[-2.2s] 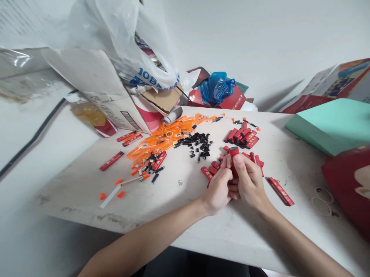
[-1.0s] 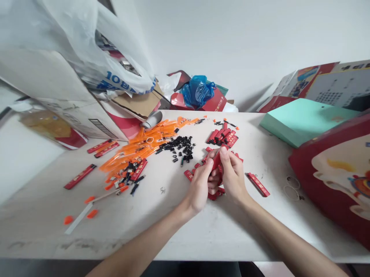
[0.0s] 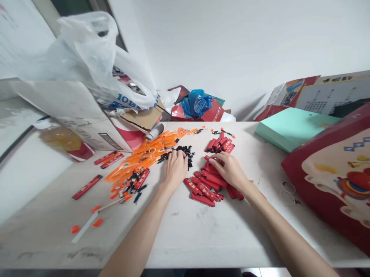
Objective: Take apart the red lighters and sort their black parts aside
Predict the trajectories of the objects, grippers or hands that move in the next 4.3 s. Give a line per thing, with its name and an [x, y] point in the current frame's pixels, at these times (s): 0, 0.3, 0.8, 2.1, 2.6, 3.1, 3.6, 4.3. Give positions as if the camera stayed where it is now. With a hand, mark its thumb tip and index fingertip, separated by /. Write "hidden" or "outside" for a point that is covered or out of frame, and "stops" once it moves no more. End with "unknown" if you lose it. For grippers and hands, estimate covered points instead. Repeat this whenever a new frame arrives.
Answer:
red lighter: hidden hidden hidden [227, 152] [209, 159] [210, 162] [211, 159] [210, 159]
left hand: [186, 158]/[186, 158] [185, 158]/[187, 157] [191, 160]/[192, 161] [193, 161]/[194, 162] [205, 167]/[204, 155] [206, 167]/[207, 162] stops
right hand: [211, 159]/[209, 159] [226, 151]/[221, 150] [235, 155]/[221, 146] [232, 151]/[225, 149] [211, 158]/[205, 158] [209, 160]/[211, 160] [213, 155]/[214, 159] [212, 157]/[213, 160]

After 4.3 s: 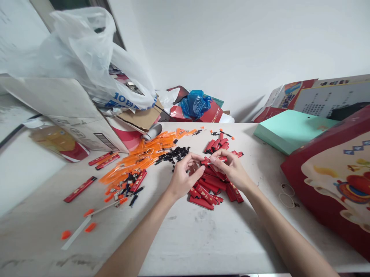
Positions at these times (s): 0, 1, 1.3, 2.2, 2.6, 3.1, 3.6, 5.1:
red lighter: [209, 161] [207, 161] [208, 161] [210, 163] [209, 165] [210, 170] [211, 172] hidden
left hand: [205, 167]/[204, 163] [203, 166]/[200, 164] [202, 166]/[201, 163] [202, 171]/[206, 170] [199, 169]/[204, 169] [198, 173]/[202, 175] [199, 175]/[202, 178] [184, 154]/[186, 157]
right hand: [212, 159]/[212, 162] [209, 161]/[213, 164] [210, 160]/[212, 163] [207, 166]/[204, 162] [204, 168]/[199, 164] [203, 172]/[200, 168] [205, 172]/[202, 169] [245, 155]/[236, 153]

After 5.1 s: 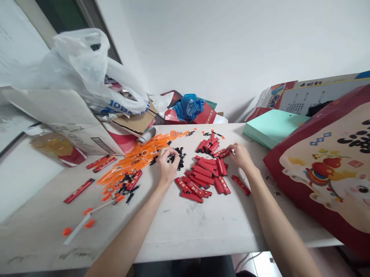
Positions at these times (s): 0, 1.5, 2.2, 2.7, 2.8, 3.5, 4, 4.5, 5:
red lighter: [225, 153] [215, 145] [197, 160] [200, 161] [200, 160] [203, 163] [201, 154] [201, 157] [198, 160]
left hand: [176, 154]/[177, 157] [169, 155]/[172, 160] [190, 164]/[191, 158] [192, 162]/[192, 161] [191, 161]/[191, 160] [198, 170]/[203, 161] [192, 160]/[196, 157] [191, 163]/[196, 159] [192, 167]/[195, 170]
right hand: [233, 153]/[226, 151] [210, 150]/[207, 149] [195, 164]/[192, 161] [198, 164]/[202, 170] [198, 163]/[202, 168] [203, 152]/[210, 163] [199, 156]/[198, 154] [197, 160]/[197, 158] [197, 158]/[195, 161]

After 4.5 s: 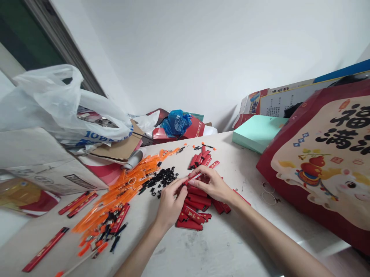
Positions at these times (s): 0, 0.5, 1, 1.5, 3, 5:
red lighter: [194, 177] [192, 182] [192, 187] [192, 190] [196, 186] [196, 189]
left hand: [185, 186]/[190, 179] [186, 190]/[190, 193] [191, 196]/[187, 197] [197, 201]/[188, 198] [193, 196]/[193, 189] [199, 205]/[192, 195]
right hand: [191, 182]/[191, 179] [190, 180]/[188, 183] [190, 179]/[196, 189] [190, 183]/[185, 194] [198, 175]/[191, 185] [197, 178]/[190, 190]

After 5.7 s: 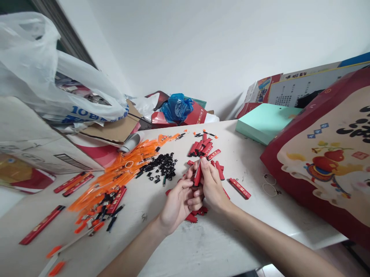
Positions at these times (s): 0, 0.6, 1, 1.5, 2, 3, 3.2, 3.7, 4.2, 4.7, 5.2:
red lighter: [198, 173] [207, 168] [207, 167] [201, 171] [198, 173] [194, 180] [196, 177] [199, 173] [214, 159] [198, 171] [199, 173]
left hand: [196, 183]/[195, 177] [201, 182]/[203, 178] [204, 185]/[205, 178] [202, 187]/[202, 192] [199, 186]/[197, 191] [195, 188]/[190, 190] [198, 190]/[195, 188] [197, 182]/[196, 187] [163, 161]/[163, 164] [161, 162]/[161, 161] [163, 165]/[166, 164]
right hand: [204, 158]/[192, 171] [213, 153]/[202, 168] [213, 153]/[203, 169] [206, 159]/[194, 170] [202, 160]/[190, 170] [195, 170]/[189, 180] [201, 165]/[195, 177] [204, 161]/[196, 169] [215, 145]/[214, 159] [198, 163]/[197, 165] [221, 154]/[213, 150]

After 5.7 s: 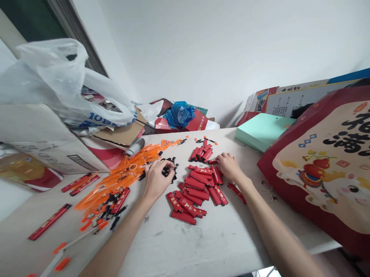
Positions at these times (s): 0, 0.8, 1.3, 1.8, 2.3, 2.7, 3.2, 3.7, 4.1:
red lighter: [213, 162] [169, 180] [169, 181] [173, 183] [180, 181] [181, 182] [181, 181] [183, 182] [180, 184]
left hand: [170, 169]/[173, 170] [180, 175]/[189, 173] [179, 169]/[182, 184] [184, 177]/[184, 180] [187, 174]/[185, 176] [187, 176]/[185, 178] [190, 178]/[189, 180] [189, 178]/[189, 180] [191, 178]/[186, 176]
right hand: [220, 162]/[216, 162] [187, 178]/[179, 181] [188, 181]/[182, 168] [189, 182]/[181, 176] [194, 181]/[188, 179] [194, 182]/[189, 179] [196, 182]/[195, 186] [197, 183]/[194, 188] [194, 183]/[188, 185]

